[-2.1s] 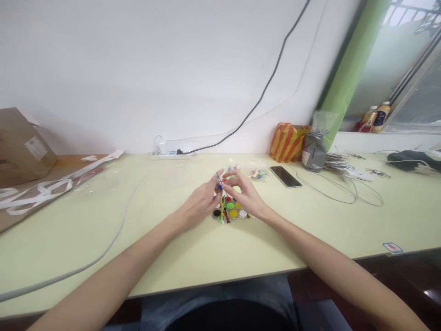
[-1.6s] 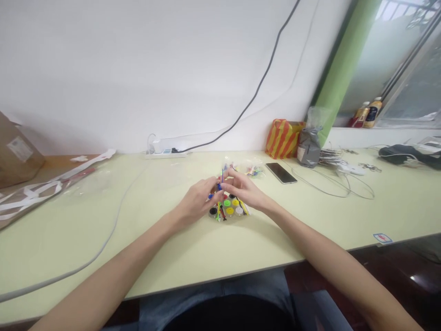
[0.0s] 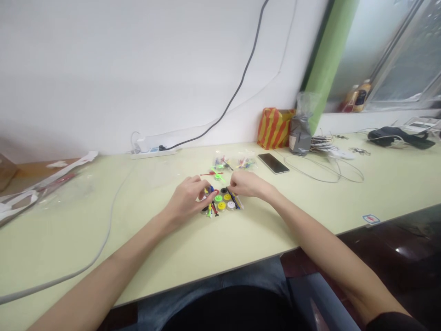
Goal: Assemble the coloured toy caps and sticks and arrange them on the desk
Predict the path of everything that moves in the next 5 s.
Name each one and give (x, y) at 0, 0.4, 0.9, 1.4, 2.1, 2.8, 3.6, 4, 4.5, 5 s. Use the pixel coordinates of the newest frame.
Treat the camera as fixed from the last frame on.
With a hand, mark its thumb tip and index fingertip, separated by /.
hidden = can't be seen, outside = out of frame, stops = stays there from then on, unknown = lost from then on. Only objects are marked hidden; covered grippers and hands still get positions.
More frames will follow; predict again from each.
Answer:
blue toy cap: (211, 189) (210, 188) (224, 175) (239, 186) stops
green toy cap: (218, 177) (218, 177) (218, 177) (218, 177) (213, 172) (210, 190) stops
green toy stick: (223, 180) (223, 180) (223, 180) (223, 180) (217, 180) (211, 179) (231, 176) (225, 189) hidden hidden
left hand: (215, 192)/(209, 196) (216, 193)/(206, 196) (211, 188)/(210, 174) (206, 185)/(212, 174) (203, 185)/(209, 176) (215, 194)/(212, 195) (213, 191)/(215, 186) stops
right hand: (232, 188)/(238, 194) (212, 188)/(214, 191) (224, 178)/(225, 179) (242, 185)/(240, 188) (218, 175)/(220, 176) (214, 188)/(216, 188) (231, 174)/(233, 178) (231, 186)/(235, 191) (227, 191)/(223, 194) (223, 196)/(219, 198)

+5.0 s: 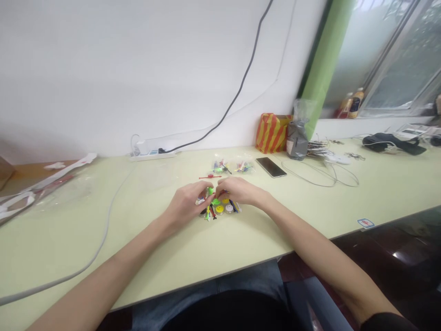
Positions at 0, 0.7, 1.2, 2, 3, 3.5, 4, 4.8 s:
green toy cap: (211, 191) (211, 190) (211, 191) (210, 191) (244, 200) (240, 197) (240, 197) hidden
left hand: (213, 195)/(213, 192) (213, 194)/(213, 191) (214, 194)/(213, 191) (214, 195)/(214, 191) (206, 195)/(215, 177) (201, 196)/(212, 178) (191, 189)/(195, 173) (206, 188)/(210, 175)
right hand: (222, 199)/(218, 201) (220, 188)/(220, 192) (231, 189)/(232, 191) (229, 189)/(234, 194) (251, 195)/(248, 200) (243, 190)/(239, 190) (209, 179)/(207, 177) (204, 183)/(205, 183)

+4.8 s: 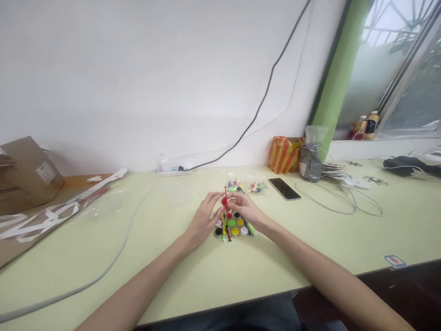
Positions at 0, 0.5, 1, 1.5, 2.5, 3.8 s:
red toy cap: (225, 200) (227, 207) (230, 215) (222, 218) (226, 215) (231, 208)
red toy stick: (225, 191) (228, 196) (234, 200) (245, 211) hidden (251, 224)
left hand: (227, 209)/(230, 197) (228, 209)/(226, 210) (227, 217)/(228, 221) (219, 213)/(218, 218) (234, 224)/(222, 221) (225, 212)/(227, 216)
right hand: (226, 205)/(225, 204) (228, 203)/(227, 206) (239, 199)/(241, 205) (247, 213)/(254, 214) (227, 214)/(231, 219) (230, 208)/(231, 210)

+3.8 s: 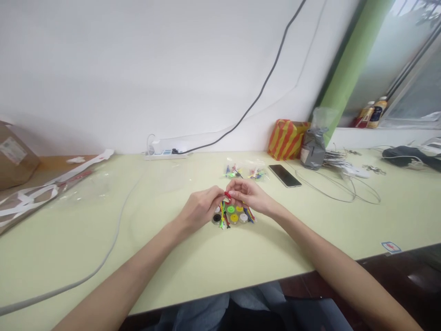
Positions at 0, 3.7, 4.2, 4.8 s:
red toy cap: (227, 194) (259, 213) stops
left hand: (221, 198)/(224, 202) (177, 184)/(177, 177) stops

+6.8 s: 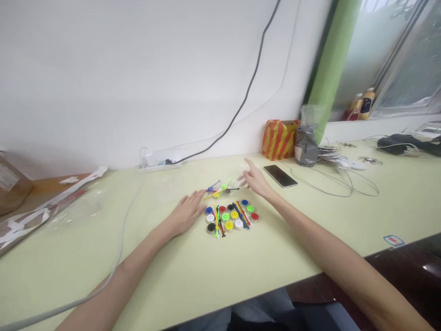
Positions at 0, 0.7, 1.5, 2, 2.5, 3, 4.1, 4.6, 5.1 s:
clear plastic bag: (229, 184) (205, 186) (165, 182) (152, 189) (161, 194) (153, 194) stops
yellow toy cap: (216, 195) (216, 195) (216, 195) (216, 195) hidden hidden (212, 199) (207, 205) (199, 207)
yellow toy stick: hidden hidden hidden hidden hidden (228, 191) (214, 205) (207, 213) (212, 194)
left hand: (207, 206)/(207, 191) (212, 198)/(216, 189) (195, 188)/(198, 194) (159, 194)/(142, 181) (177, 199)/(178, 192) (182, 198)/(182, 190) (211, 204)/(211, 204) (208, 221)/(210, 214) (203, 207)/(202, 205)
right hand: (243, 174)/(241, 165) (212, 189)/(220, 169) (218, 187)/(219, 193) (225, 196)/(212, 189) (224, 200)/(209, 191) (235, 191)/(231, 193) (218, 199)/(215, 202) (218, 213)/(211, 216) (218, 199)/(220, 204)

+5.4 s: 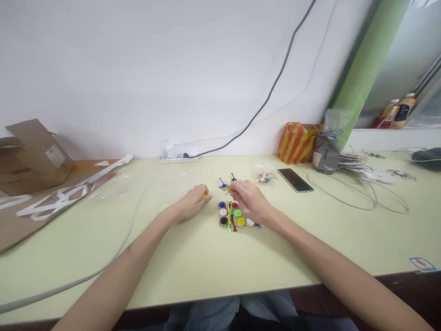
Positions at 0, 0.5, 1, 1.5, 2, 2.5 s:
yellow toy cap: (206, 196) (210, 207) (214, 206) stops
yellow toy stick: (229, 188) (233, 186) (232, 187) (227, 201) (196, 218) (200, 222)
left hand: (212, 195)/(207, 199) (214, 205)/(210, 207) (218, 201)/(215, 206) (230, 205)/(225, 213) (202, 219)/(187, 222) (207, 216)/(198, 217)
right hand: (235, 194)/(232, 198) (236, 189)/(235, 192) (236, 188)/(236, 193) (226, 191)/(231, 202) (230, 193)/(226, 196) (233, 192)/(228, 194)

